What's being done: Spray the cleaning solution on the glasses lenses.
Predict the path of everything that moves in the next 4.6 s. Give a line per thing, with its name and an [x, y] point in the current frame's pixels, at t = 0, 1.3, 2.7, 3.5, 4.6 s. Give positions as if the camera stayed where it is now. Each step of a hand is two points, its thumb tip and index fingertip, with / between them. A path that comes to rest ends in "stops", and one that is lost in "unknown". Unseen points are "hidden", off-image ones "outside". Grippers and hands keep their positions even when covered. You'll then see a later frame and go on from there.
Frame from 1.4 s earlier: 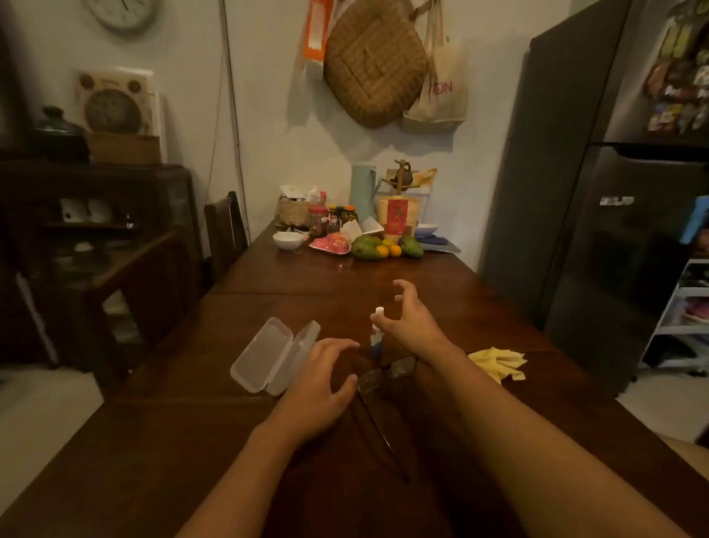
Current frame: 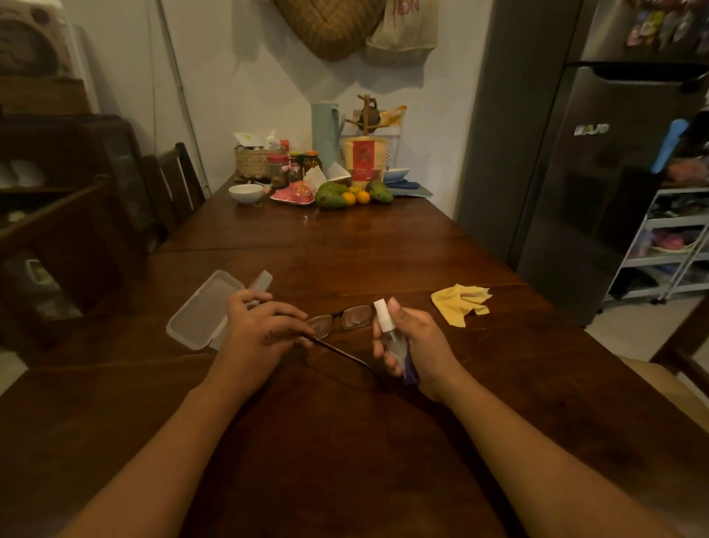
dark-framed eyeglasses: [337, 319] [347, 312] [352, 307] [319, 319] [332, 318]
small spray bottle with white nozzle: [394, 342] [400, 329] [366, 342] [432, 332] [431, 315]
left hand: [310, 338]/[311, 329] [315, 331]/[311, 314] [317, 333]/[310, 310] [297, 346]/[311, 338] [318, 309]/[340, 297]
right hand: [389, 298]/[373, 332] [389, 289]/[393, 338] [354, 309]/[365, 353] [413, 281]/[414, 336] [420, 263]/[413, 316]

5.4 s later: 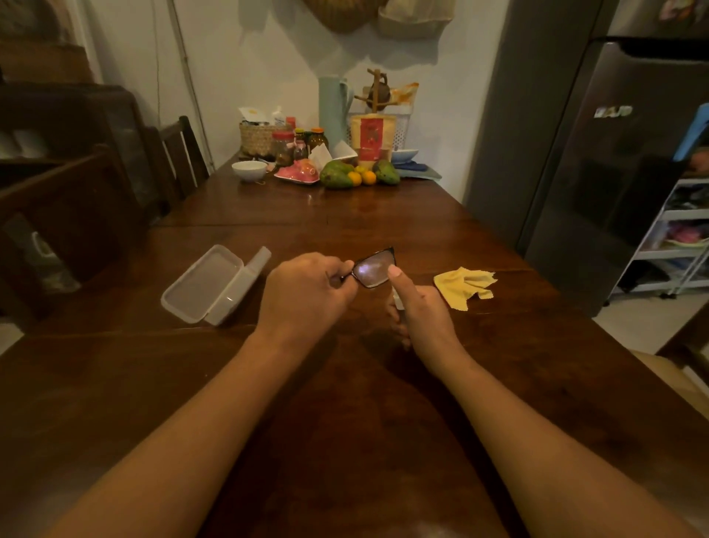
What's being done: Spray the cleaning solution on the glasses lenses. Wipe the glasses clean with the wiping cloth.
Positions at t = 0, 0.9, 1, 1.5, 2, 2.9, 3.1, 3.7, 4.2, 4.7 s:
dark-framed eyeglasses: [357, 272] [367, 284] [368, 285] [364, 286] [358, 281] [357, 281] [354, 283] [338, 298] stops
small spray bottle with white nozzle: [399, 303] [388, 311] [393, 308] [407, 304] [389, 326] [376, 331] [390, 324] [403, 300] [386, 295] [410, 275]
left hand: [354, 270]/[347, 271] [367, 284]/[358, 280] [366, 285]/[359, 277] [359, 294]/[359, 280] [360, 280]/[358, 274] [360, 282]/[356, 277] [356, 282]/[352, 277] [334, 304]/[336, 298] [330, 307]/[331, 299] [330, 309]/[332, 300]
right hand: [389, 265]/[393, 318] [394, 275]/[394, 313] [396, 270]/[395, 312] [406, 262]/[403, 311] [361, 283]/[375, 332] [356, 291]/[371, 332] [368, 279]/[377, 325] [406, 272]/[399, 269] [398, 295]/[396, 279] [439, 295]/[436, 251]

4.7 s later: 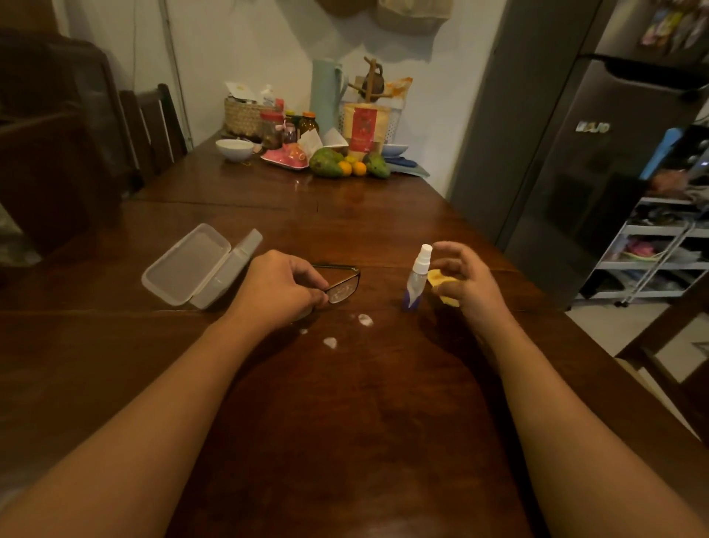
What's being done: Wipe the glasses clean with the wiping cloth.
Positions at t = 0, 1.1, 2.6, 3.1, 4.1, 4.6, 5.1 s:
dark-framed eyeglasses: [333, 288] [344, 288] [340, 275] [341, 273] [333, 266] stops
yellow wiping cloth: [444, 286] [451, 285] [386, 300] [378, 294] [381, 305] [385, 303] [379, 300]
left hand: [326, 298]/[329, 288] [335, 297]/[340, 289] [341, 269]/[342, 257] [343, 269]/[345, 256] [330, 259]/[331, 250] stops
right hand: [434, 289]/[434, 246] [445, 288]/[444, 277] [376, 268]/[366, 244] [368, 268]/[356, 249] [370, 277]/[352, 261] [380, 274]/[364, 259] [376, 275]/[359, 259]

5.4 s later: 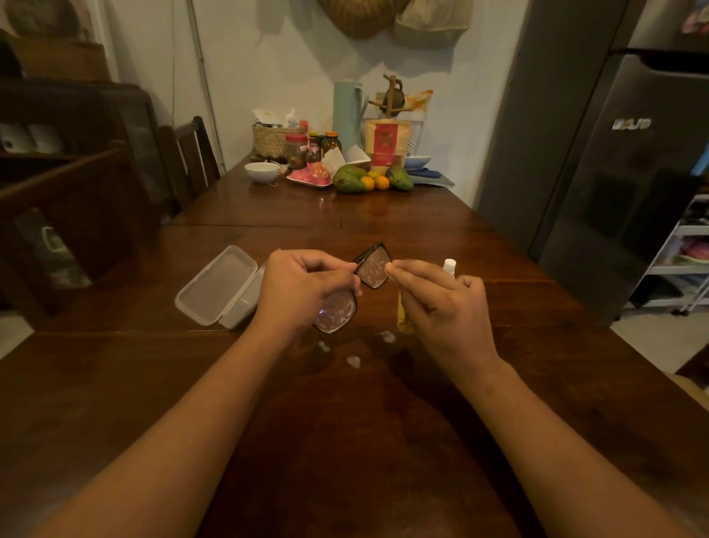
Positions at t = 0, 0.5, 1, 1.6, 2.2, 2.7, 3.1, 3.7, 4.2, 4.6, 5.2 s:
yellow wiping cloth: [403, 316] [395, 315] [394, 316] [405, 306] [397, 313] [392, 321] [390, 324] [406, 315] [406, 309] [383, 302] [382, 299]
right hand: [406, 286]/[392, 263] [397, 289]/[382, 261] [397, 289]/[378, 267] [409, 281]/[396, 257] [402, 281]/[384, 261] [393, 292]/[375, 275] [391, 298]/[372, 281] [412, 284]/[398, 261] [406, 284]/[397, 264] [394, 288]/[376, 270] [398, 286]/[392, 254]

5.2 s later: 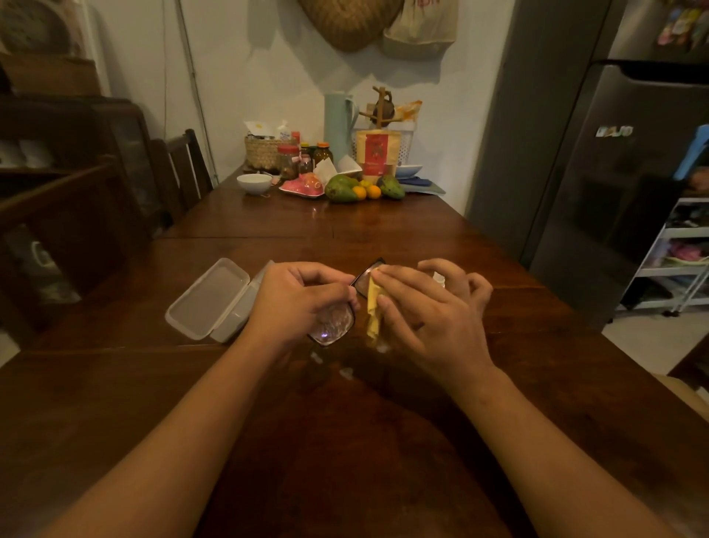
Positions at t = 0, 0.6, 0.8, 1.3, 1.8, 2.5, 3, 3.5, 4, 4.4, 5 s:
dark-framed eyeglasses: [353, 296] [353, 298] [354, 297] [351, 299] [353, 299] [359, 302] [353, 309] [352, 311] [358, 307] [354, 295] [342, 287]
yellow wiping cloth: [373, 310] [375, 303] [373, 305] [368, 303] [369, 291] [380, 304] [375, 301] [376, 302] [384, 312] [382, 311] [353, 349]
right hand: [388, 296]/[382, 264] [383, 302]/[374, 274] [383, 304]/[373, 274] [376, 296]/[372, 273] [375, 299]/[367, 270] [396, 287]/[394, 263] [387, 294]/[383, 266] [390, 294]/[385, 266] [388, 287]/[384, 265] [392, 289]/[387, 272] [352, 323]/[343, 301]

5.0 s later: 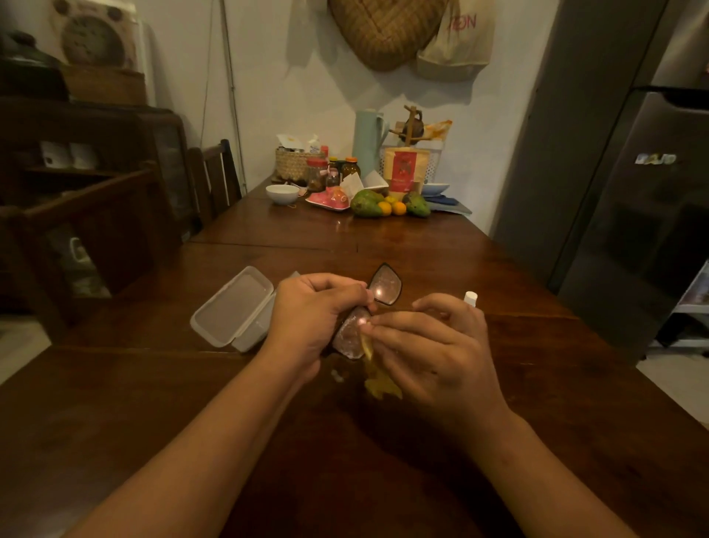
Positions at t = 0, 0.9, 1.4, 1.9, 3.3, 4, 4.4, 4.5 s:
dark-framed eyeglasses: [370, 306] [366, 299] [364, 296] [361, 293] [362, 295] [368, 297] [362, 299] [362, 303]
yellow wiping cloth: [379, 372] [348, 348] [349, 343] [349, 347] [357, 356] [355, 346] [376, 363] [395, 378]
left hand: [373, 298]/[370, 298] [369, 292]/[368, 291] [368, 290]/[366, 289] [363, 285]/[362, 286] [365, 287]/[363, 284] stops
right hand: [379, 344]/[371, 320] [355, 362]/[341, 330] [352, 367]/[339, 327] [360, 361]/[348, 327] [366, 351]/[353, 311] [368, 340]/[354, 306] [375, 352]/[363, 330] [400, 339]/[383, 324]

